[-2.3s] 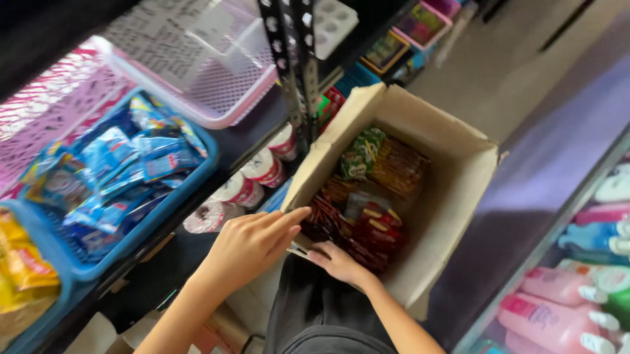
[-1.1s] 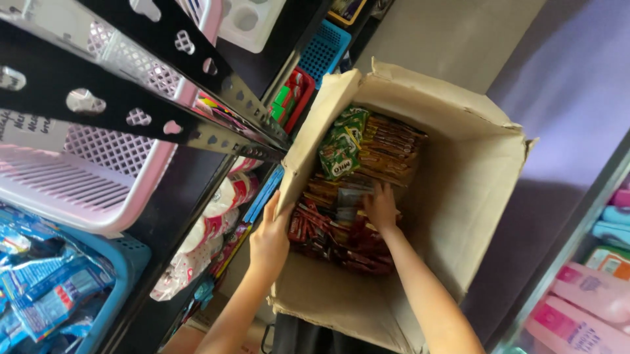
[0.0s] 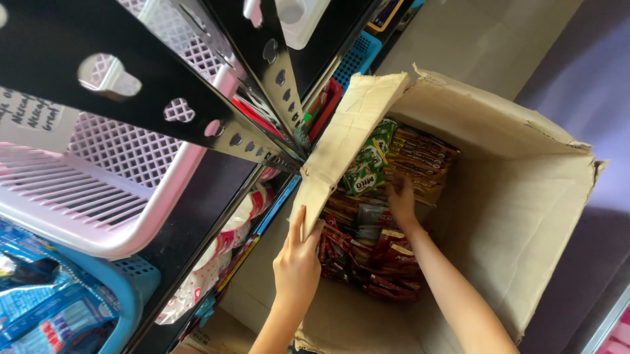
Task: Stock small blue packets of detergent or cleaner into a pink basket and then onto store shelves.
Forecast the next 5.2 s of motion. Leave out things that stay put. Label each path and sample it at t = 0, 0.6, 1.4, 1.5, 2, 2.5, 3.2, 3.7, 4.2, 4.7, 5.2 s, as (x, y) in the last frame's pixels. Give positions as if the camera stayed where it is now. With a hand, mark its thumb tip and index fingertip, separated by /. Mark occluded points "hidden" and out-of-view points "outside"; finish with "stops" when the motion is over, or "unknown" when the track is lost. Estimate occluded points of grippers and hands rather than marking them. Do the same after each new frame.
small blue packet: hidden hidden hidden hidden hidden hidden hidden (74, 298) outside outside outside
bunch of dark red sachets: (396, 256) (396, 256) (404, 252) (404, 256) (397, 274) hidden hidden hidden hidden hidden hidden
left hand: (307, 246)/(319, 226) (316, 239)/(324, 222) (317, 237)/(323, 220) (318, 237)/(324, 220) (319, 236)/(324, 219) (327, 303)/(335, 289) outside (94, 295)/(97, 286) outside outside outside
right hand: (388, 184)/(394, 173) (369, 185)/(376, 187) (399, 245)/(408, 225) (399, 254)/(407, 233) (373, 285)/(379, 260) (356, 285)/(360, 254) (137, 350)/(90, 345) (159, 304)/(140, 301) (132, 313)/(132, 298) (53, 202)/(39, 191) (18, 189)/(4, 180)

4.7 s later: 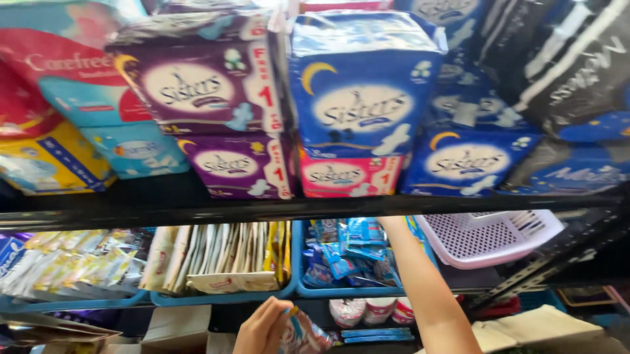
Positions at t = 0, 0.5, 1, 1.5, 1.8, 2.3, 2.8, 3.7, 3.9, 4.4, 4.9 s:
pink plastic basket with leaf pattern: (357, 206) (371, 225) (387, 247) outside outside outside outside outside outside outside outside
small blue packet: (303, 332) (289, 334) (315, 335) (344, 328) (375, 339) (431, 331) (418, 326) (426, 317) (422, 316) (428, 331) (405, 346)
left hand: (282, 311)/(285, 304) (276, 315)/(280, 317) (312, 309)/(318, 310) (342, 306)/(345, 307) (366, 318)/(369, 317) (429, 334)/(428, 325) (416, 326)/(415, 319) (419, 306)/(433, 299) (411, 301)/(420, 297) (426, 325)/(444, 311) (387, 267)/(404, 262)
right hand: (360, 189)/(361, 181) (387, 180)/(389, 174) (451, 323)/(456, 316) outside outside outside outside outside/(499, 339) (485, 352)/(485, 339) (480, 353)/(478, 342) (469, 347)/(478, 326)

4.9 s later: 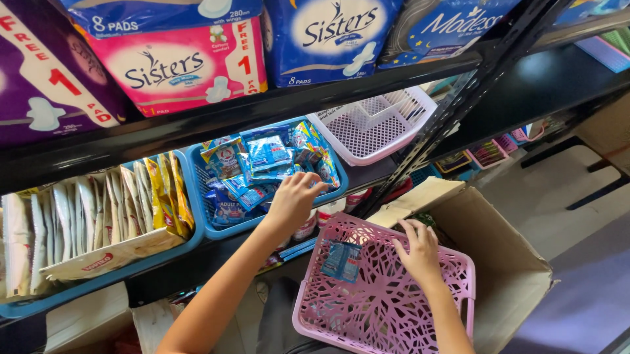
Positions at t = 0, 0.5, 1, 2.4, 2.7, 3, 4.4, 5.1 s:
pink plastic basket with leaf pattern: (384, 290) (385, 289) (385, 289) (385, 290) (383, 289) (380, 293) (358, 274) (335, 276)
small blue packet: (342, 261) (337, 255) (343, 236) (353, 237) (354, 235) (355, 238) (325, 236) (299, 242)
small blue packet: (309, 179) (310, 182) (309, 178) (353, 241) (349, 243) (348, 246) (315, 244) (291, 251)
left hand: (311, 196)/(326, 186) (297, 190)/(305, 183) (301, 166)/(298, 162) (345, 240)/(356, 224) (340, 248)/(356, 214) (336, 240)/(361, 216) (307, 249)/(306, 222) (285, 256)/(277, 228)
right hand: (394, 242)/(398, 223) (346, 271)/(346, 246) (351, 240)/(353, 232) (342, 251)/(356, 236) (339, 261)/(354, 239) (338, 256)/(356, 239) unknown

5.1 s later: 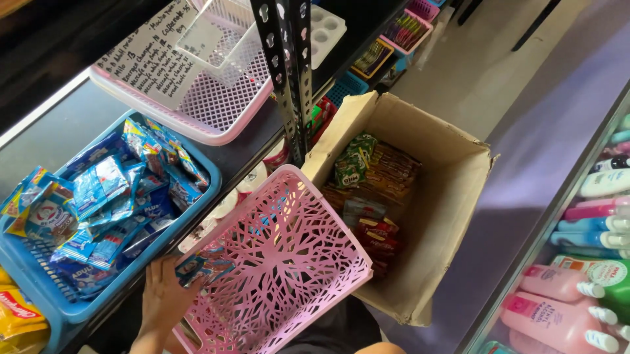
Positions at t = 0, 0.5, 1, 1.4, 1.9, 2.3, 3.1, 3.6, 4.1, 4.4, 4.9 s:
pink plastic basket with leaf pattern: (271, 265) (270, 274) (298, 291) (300, 284) (314, 281) (321, 277) (302, 291) stops
small blue packet: (202, 264) (194, 274) (241, 245) (233, 242) (268, 219) (267, 217) (264, 215) (264, 217) (267, 215) (271, 210) (266, 210)
small blue packet: (204, 271) (197, 281) (246, 253) (238, 250) (270, 224) (270, 228) (266, 228) (267, 229) (268, 227) hidden hidden
small blue packet: (141, 141) (141, 141) (141, 141) (141, 141) (141, 141) (141, 141) (141, 141) (139, 150) (188, 259) (250, 236) (258, 233)
left hand: (201, 279)/(177, 257) (193, 288)/(170, 266) (235, 262)/(229, 235) (235, 262)/(222, 229) (263, 246)/(251, 209) (263, 229)/(259, 201) (160, 175)/(150, 154) (168, 162)/(145, 153) (185, 253)/(188, 238) (259, 258)/(252, 246) (280, 258)/(271, 237)

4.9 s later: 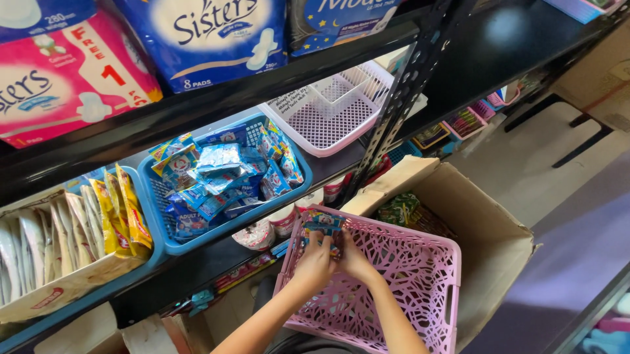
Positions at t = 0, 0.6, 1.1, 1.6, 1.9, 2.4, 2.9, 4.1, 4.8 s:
small blue packet: (321, 234) (330, 235) (318, 243) (317, 242) (317, 242) (315, 246) stops
small blue packet: hidden (222, 158) (222, 158) (229, 155) (275, 189) (311, 266) (346, 300) stops
small blue packet: (275, 181) (275, 181) (275, 181) (275, 181) (275, 181) (275, 181) (275, 181) (270, 171) (301, 277)
small blue packet: (291, 167) (291, 167) (291, 167) (291, 167) (291, 167) (291, 167) (291, 167) (293, 171) (327, 239)
left hand: (332, 263)/(330, 241) (324, 240)/(329, 224) (230, 175)/(226, 149) (230, 147)/(229, 142) (265, 173)/(266, 165) (315, 251)/(319, 245) (349, 270)/(352, 263) (258, 167)/(259, 156) (293, 267)/(294, 256)
right hand: (325, 261)/(336, 225) (327, 250)/(338, 229) (326, 249)/(337, 235) (326, 249)/(338, 232) (326, 249)/(340, 230) (336, 250)/(346, 227) (355, 250)/(358, 238) (296, 182)/(306, 173) (352, 234)/(351, 231)

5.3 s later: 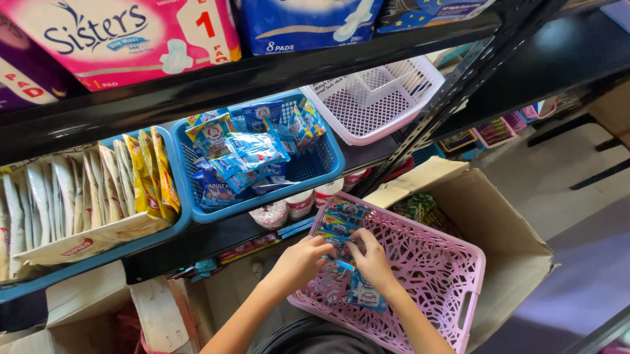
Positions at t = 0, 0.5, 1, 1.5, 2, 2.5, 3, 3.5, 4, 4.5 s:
small blue packet: (335, 264) (341, 252) (337, 256) (335, 255) (335, 254) (339, 257) (340, 259) (331, 254) stops
small blue packet: (303, 128) (303, 128) (303, 128) (303, 128) (303, 128) (303, 128) (311, 133) (327, 145) (352, 238) (367, 229)
left hand: (323, 262)/(329, 256) (333, 244)/(340, 239) (329, 249)/(325, 212) (313, 246)/(319, 224) (313, 246)/(318, 223) (320, 247)/(323, 224) (302, 136)/(313, 119) (323, 138)/(327, 129) (358, 213)/(360, 207) (305, 130)/(319, 114)
right hand: (348, 243)/(352, 240) (361, 259)/(360, 261) (325, 285)/(322, 271) (314, 273)/(316, 267) (320, 275)/(323, 267) (324, 279)/(325, 273) (323, 277)/(323, 271) (347, 251)/(342, 246) (361, 249)/(352, 247) (371, 245)/(362, 239)

